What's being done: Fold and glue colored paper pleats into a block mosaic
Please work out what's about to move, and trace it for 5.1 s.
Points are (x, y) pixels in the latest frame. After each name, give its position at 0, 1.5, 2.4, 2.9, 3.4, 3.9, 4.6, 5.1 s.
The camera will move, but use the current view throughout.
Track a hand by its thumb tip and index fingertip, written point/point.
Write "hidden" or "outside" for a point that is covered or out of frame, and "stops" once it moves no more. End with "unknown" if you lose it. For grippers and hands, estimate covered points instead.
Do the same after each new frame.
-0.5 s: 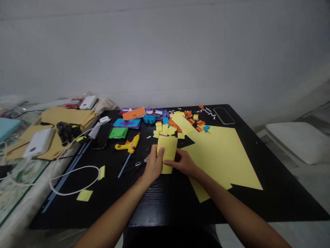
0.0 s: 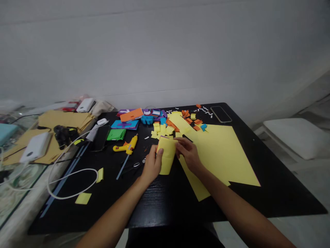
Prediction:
yellow-backed colored paper block mosaic: (166, 154) (166, 154) (170, 149) (172, 151) (174, 149) (174, 147) (178, 148) (176, 149)
left hand: (162, 149)/(162, 153) (161, 147)/(161, 152) (165, 150)/(165, 153) (167, 152)/(167, 155) (171, 153)/(169, 158) (175, 161)/(170, 156) (178, 164)/(165, 141) (168, 152)/(166, 144)
right hand: (175, 143)/(173, 142) (164, 154)/(164, 153) (168, 149)/(169, 147) (175, 141)/(173, 142) (180, 136)/(177, 139) (184, 132)/(177, 134) (193, 130)/(175, 133) (189, 131)/(175, 136)

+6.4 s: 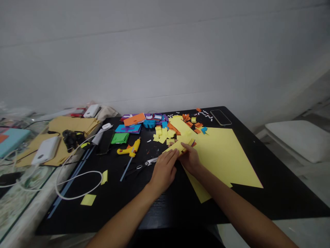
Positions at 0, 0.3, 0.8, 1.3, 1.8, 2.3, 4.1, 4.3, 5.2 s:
yellow-backed colored paper block mosaic: (179, 147) (176, 147) (175, 150) (174, 155) (170, 169) (170, 169) (165, 169) (165, 169) (173, 160)
long yellow paper strip: (183, 128) (183, 128) (183, 128) (183, 128) (183, 128) (183, 128) (186, 122) (191, 114) (170, 122)
left hand: (171, 166)/(181, 151) (169, 163)/(180, 152) (175, 168)/(183, 170) (179, 177)/(184, 177) (175, 161)/(170, 153) (176, 165)/(165, 148) (158, 145)/(156, 157) (159, 146)/(151, 156) (150, 116)/(157, 117)
right hand: (180, 142)/(177, 140) (186, 139)/(181, 141) (186, 137)/(182, 142) (179, 140)/(181, 149) (170, 149)/(176, 157) (172, 149)/(172, 152) (187, 121)/(190, 122) (189, 115)/(195, 114) (177, 121)/(176, 123)

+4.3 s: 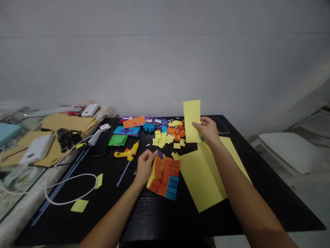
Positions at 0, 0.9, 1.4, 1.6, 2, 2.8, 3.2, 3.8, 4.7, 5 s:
yellow-backed colored paper block mosaic: (164, 175) (179, 168) stops
long yellow paper strip: (192, 121) (174, 130) (165, 149) (167, 142) (167, 143) (164, 160) (160, 160) (158, 155) stops
left hand: (159, 151)/(150, 161) (154, 121)/(160, 122) (153, 122)/(168, 127) (169, 132)/(172, 131) (174, 134)/(172, 136) (176, 136)/(175, 140) (173, 134)/(173, 138) (170, 135)/(169, 143) (173, 136)/(167, 146) (169, 133)/(167, 144)
right hand: (190, 121)/(196, 120) (181, 127)/(179, 130) (169, 136)/(171, 139) (168, 137)/(171, 141) (174, 132)/(175, 131) (179, 131)/(178, 131) (174, 136)/(177, 134) (172, 142)/(174, 134) (171, 139)/(173, 145) (172, 138)/(175, 147)

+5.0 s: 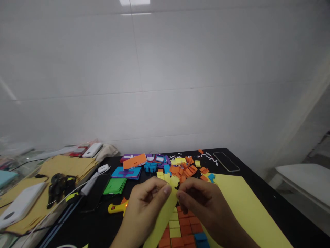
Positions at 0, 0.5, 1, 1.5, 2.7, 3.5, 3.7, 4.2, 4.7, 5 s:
long yellow paper strip: (162, 220) (167, 221) (181, 190) (173, 199) (193, 231) (194, 241) (190, 234) (182, 224) outside outside
left hand: (172, 186)/(171, 198) (175, 187)/(174, 199) (177, 194)/(173, 208) (162, 182)/(155, 190) (178, 202)/(175, 219) (172, 202)/(174, 194) (173, 197)/(172, 199) (171, 193)/(169, 201) (148, 246)/outside outside
right hand: (175, 193)/(180, 204) (180, 189)/(185, 198) (200, 163)/(200, 166) (185, 191)/(182, 177) (177, 199)/(179, 187) (177, 201)/(177, 189) (173, 203)/(175, 188) (174, 209)/(173, 187) outside outside

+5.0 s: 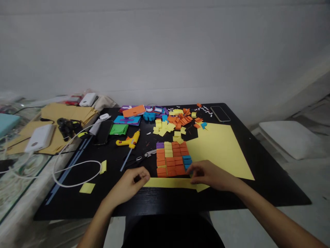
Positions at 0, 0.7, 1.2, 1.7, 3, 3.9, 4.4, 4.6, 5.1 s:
long yellow paper strip: (170, 183) (174, 199) (159, 191) (174, 199) (170, 198) (173, 198) (170, 202) (175, 198) (169, 184)
left hand: (151, 175)/(149, 182) (170, 192)/(171, 197) (153, 186)/(151, 194) (170, 193)/(170, 199) (166, 192)/(166, 198) (158, 194)/(158, 200) (161, 198)/(164, 203) (150, 190)/(150, 196) (157, 173)/(156, 177)
right hand: (189, 181)/(187, 177) (177, 194)/(176, 196) (200, 183)/(202, 188) (179, 194)/(177, 198) (173, 193)/(171, 194) (185, 189)/(183, 188) (180, 199)/(178, 201) (191, 196)/(190, 197) (178, 184)/(180, 186)

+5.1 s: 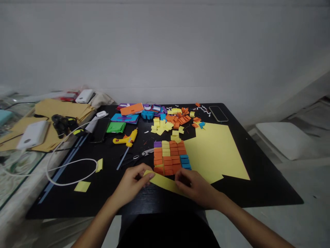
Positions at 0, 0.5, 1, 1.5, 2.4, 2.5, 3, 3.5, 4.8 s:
long yellow paper strip: (166, 184) (174, 149) (173, 140) (173, 139) (183, 144) (183, 143) (166, 115) (168, 118) (165, 128)
left hand: (154, 173)/(153, 177) (165, 125)/(161, 119) (161, 119)/(159, 116) (162, 121)/(161, 112) (167, 128)/(162, 127) (165, 127)/(157, 130) (141, 106)/(137, 108) (146, 117)/(143, 114) (162, 129)/(163, 125)
right hand: (175, 183)/(177, 185) (164, 130)/(168, 133) (166, 129)/(169, 125) (167, 131)/(171, 123) (166, 133)/(165, 126) (166, 137)/(166, 128) (185, 126)/(189, 122) (188, 117)/(196, 113) (162, 132)/(161, 133)

